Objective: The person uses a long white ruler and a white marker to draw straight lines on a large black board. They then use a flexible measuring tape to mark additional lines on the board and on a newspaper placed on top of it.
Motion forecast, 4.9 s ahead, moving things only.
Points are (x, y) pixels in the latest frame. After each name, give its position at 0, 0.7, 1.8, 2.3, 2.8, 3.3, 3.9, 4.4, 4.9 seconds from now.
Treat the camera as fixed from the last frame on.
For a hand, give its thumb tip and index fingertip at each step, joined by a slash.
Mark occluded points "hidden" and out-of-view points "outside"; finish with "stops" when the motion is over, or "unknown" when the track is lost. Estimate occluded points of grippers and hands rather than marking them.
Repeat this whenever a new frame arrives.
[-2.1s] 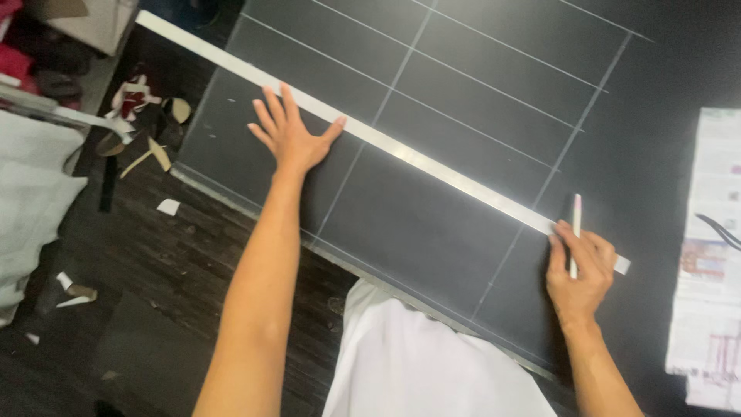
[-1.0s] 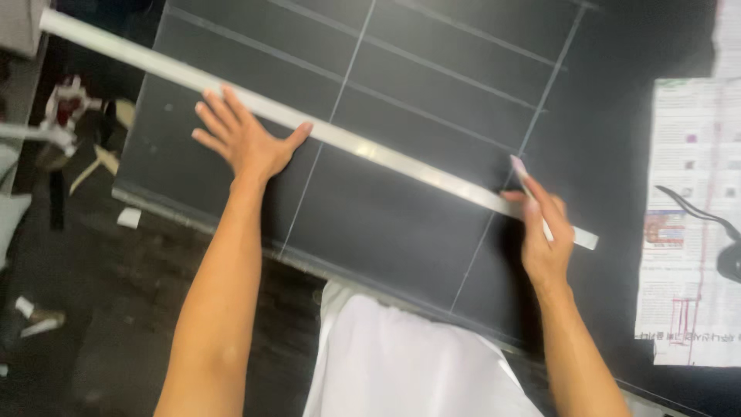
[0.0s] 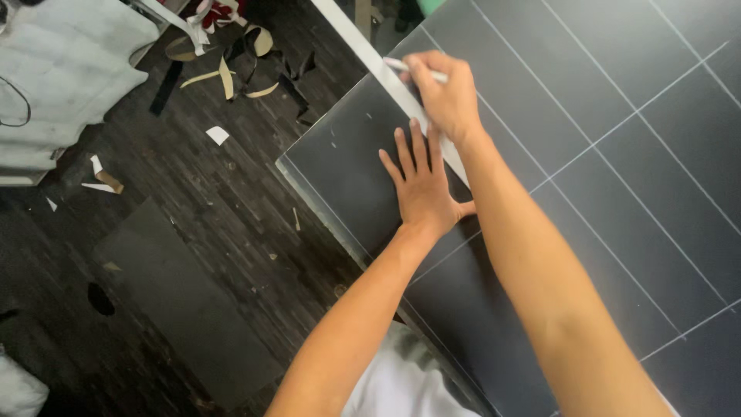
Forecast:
long white ruler: (446, 151) (493, 189) (477, 206) (474, 207) (479, 203) (475, 203) (461, 203) (438, 188) (460, 203)
white marker: (417, 70) (645, 389) (614, 415) (612, 415) (609, 414) (615, 414) (521, 246) (407, 104) (531, 254)
left hand: (485, 205)/(424, 127) (483, 175)/(434, 93) (450, 178)/(406, 95) (454, 185)/(407, 101) (460, 185)/(417, 102) (460, 191)/(415, 109) (456, 196)/(401, 116) (450, 202)/(390, 122) (450, 191)/(406, 114)
right hand: (411, 60)/(404, 66) (652, 390)/(642, 371) (590, 401)/(605, 397) (583, 405)/(596, 401) (581, 403)/(600, 398) (581, 404)/(604, 398) (523, 249)/(515, 230) (406, 102)/(397, 94) (529, 255)/(518, 243)

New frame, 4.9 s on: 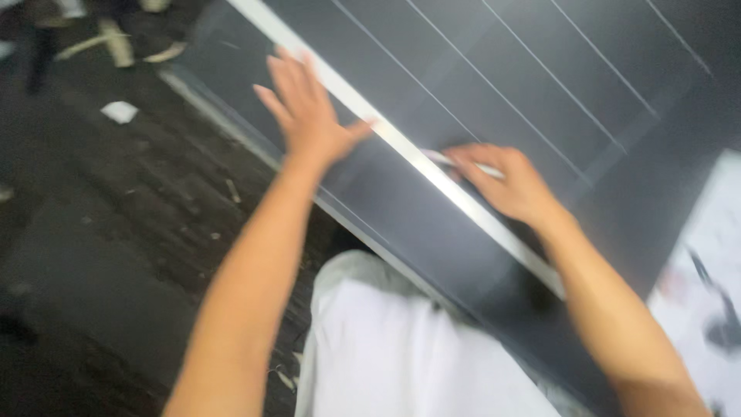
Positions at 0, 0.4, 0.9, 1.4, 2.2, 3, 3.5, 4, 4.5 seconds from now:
long white ruler: (388, 133) (369, 110) (386, 123) (388, 128) (392, 146) (388, 134) (368, 132) (351, 141) (339, 152)
white marker: (465, 163) (570, 269) (556, 279) (553, 278) (559, 274) (554, 286) (529, 235) (426, 177) (224, 30)
left hand: (375, 124)/(298, 53) (369, 113)/(294, 32) (361, 115)/(287, 38) (356, 117)/(282, 40) (357, 125)/(279, 54) (362, 126)/(293, 52) (365, 127)/(296, 52) (353, 143)/(271, 70) (343, 155)/(256, 90)
right hand: (463, 165)/(451, 156) (564, 272)/(558, 251) (533, 278)/(547, 266) (532, 278)/(542, 267) (539, 275)/(545, 265) (535, 283)/(542, 273) (523, 236)/(524, 216) (418, 177)/(411, 164) (215, 30)/(211, 26)

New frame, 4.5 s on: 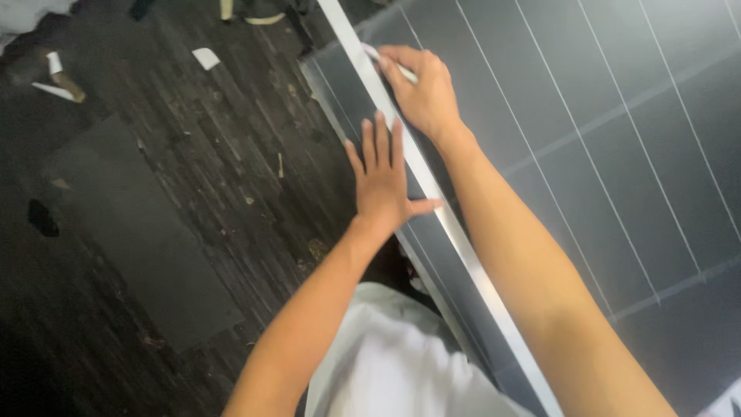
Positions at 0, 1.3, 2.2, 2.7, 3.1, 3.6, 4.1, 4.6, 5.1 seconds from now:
long white ruler: (440, 208) (534, 294) (564, 251) (568, 252) (585, 272) (602, 296) (603, 304) outside outside
white marker: (391, 64) (510, 334) (459, 236) (465, 264) (533, 360) (556, 389) outside outside outside
left hand: (441, 211)/(390, 123) (444, 162)/(453, 142) (463, 155)/(488, 115) (470, 148)/(481, 128) (482, 156)/(491, 137) (488, 160)/(499, 142) (515, 151)/(495, 143) (567, 245)/(530, 232) outside
right hand: (386, 63)/(381, 55) (512, 319)/(504, 307) (453, 221)/(462, 206) (467, 245)/(470, 232) (539, 346)/(550, 333) (559, 374)/(568, 365) outside/(623, 414) outside outside

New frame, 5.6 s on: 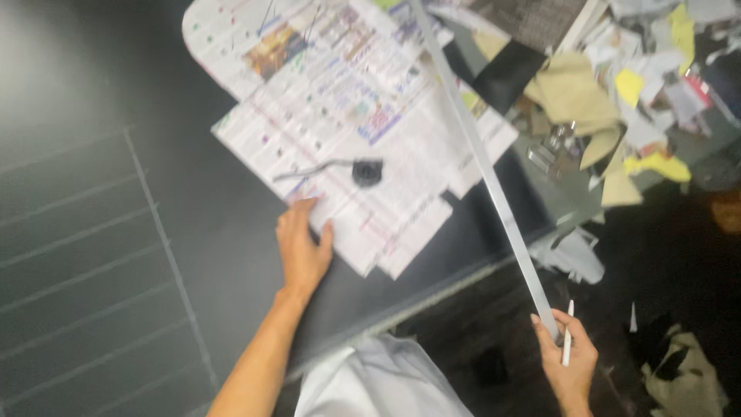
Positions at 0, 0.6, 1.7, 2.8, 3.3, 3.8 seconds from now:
long white ruler: (486, 174) (538, 48) (551, 38) stops
white marker: (568, 332) (616, 173) (505, 68) (427, 159) (676, 21) hidden
black-cased measuring tape: (367, 173) (406, 153) (369, 244) (356, 249) (367, 248) (464, 217)
squarish notched newspaper pattern: (368, 148) (368, 148) (405, 149) (368, 200) (557, 42) (687, 38)
left hand: (329, 224)/(311, 198) (416, 169)/(397, 138) (379, 235)/(359, 245) (353, 252)/(359, 251) (358, 250)/(363, 243) (483, 208)/(452, 199)
right hand: (534, 318)/(547, 311) (586, 172)/(597, 159) (483, 83)/(482, 69) (411, 179)/(408, 157) (636, 31)/(645, 12) (682, 69)/(680, 58)

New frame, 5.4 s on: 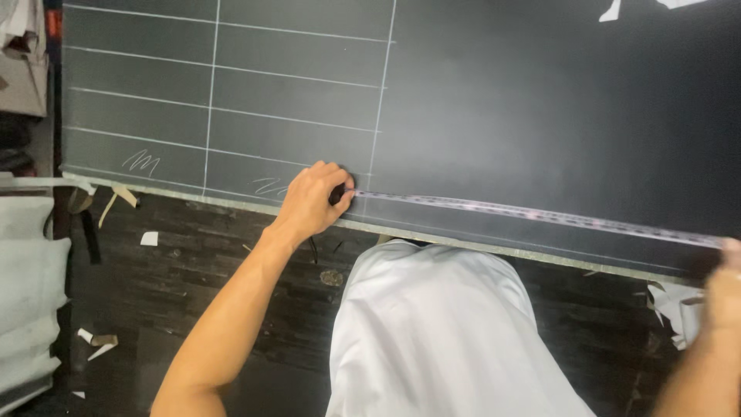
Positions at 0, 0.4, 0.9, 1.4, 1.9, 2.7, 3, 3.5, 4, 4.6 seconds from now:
white marker: hidden (628, 220) (599, 231) (622, 240) (645, 262) (609, 254) (608, 253) (614, 258) (695, 290) (723, 270)
black-cased measuring tape: (339, 191) (332, 187) (321, 182) (338, 190) (336, 188) (320, 195) (320, 196) (324, 194) (352, 201) (413, 208)
left hand: (349, 191)/(347, 185) (341, 188)/(339, 181) (335, 183)/(330, 177) (349, 191)/(348, 183) (348, 189)/(344, 183) (337, 196)/(332, 189) (336, 197)/(331, 189) (339, 195)/(334, 188) (364, 204)/(361, 195) (418, 208)/(416, 203)
right hand: (716, 257)/(723, 255) (593, 212)/(602, 207) (565, 223)/(575, 221) (584, 229)/(592, 226) (649, 245)/(623, 227) (584, 238)/(583, 228) (584, 237)/(580, 229) (586, 243)/(579, 235) (686, 250)/(670, 240) (712, 229)/(697, 219)

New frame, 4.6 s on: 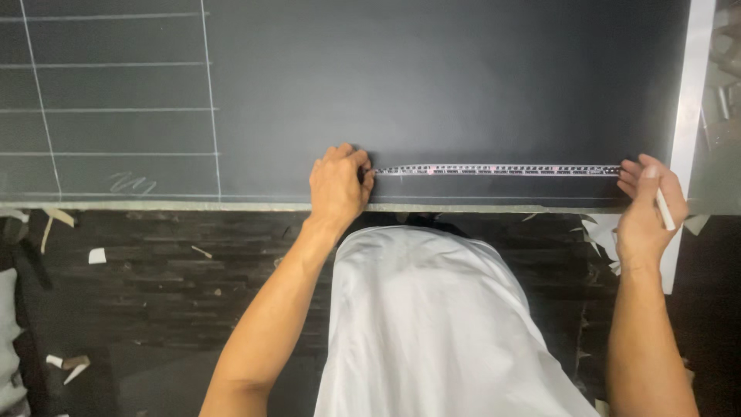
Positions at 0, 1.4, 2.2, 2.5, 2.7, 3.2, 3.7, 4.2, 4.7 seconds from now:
white marker: (662, 206) (658, 215) (643, 211) (641, 209) (639, 204) outside (688, 64) outside outside
black-cased measuring tape: (362, 174) (331, 164) (338, 166) (339, 167) (338, 170) (369, 118) outside outside outside
left hand: (368, 173)/(366, 168) (342, 164)/(337, 159) (355, 168)/(348, 159) (356, 169)/(348, 162) (356, 171)/(349, 162) (389, 117)/(379, 113) outside outside outside
right hand: (653, 168)/(640, 158) (645, 187)/(631, 182) (612, 194)/(611, 192) (609, 193)/(607, 190) (613, 188)/(611, 185) outside/(730, 160) (683, 41)/(712, 9) outside outside

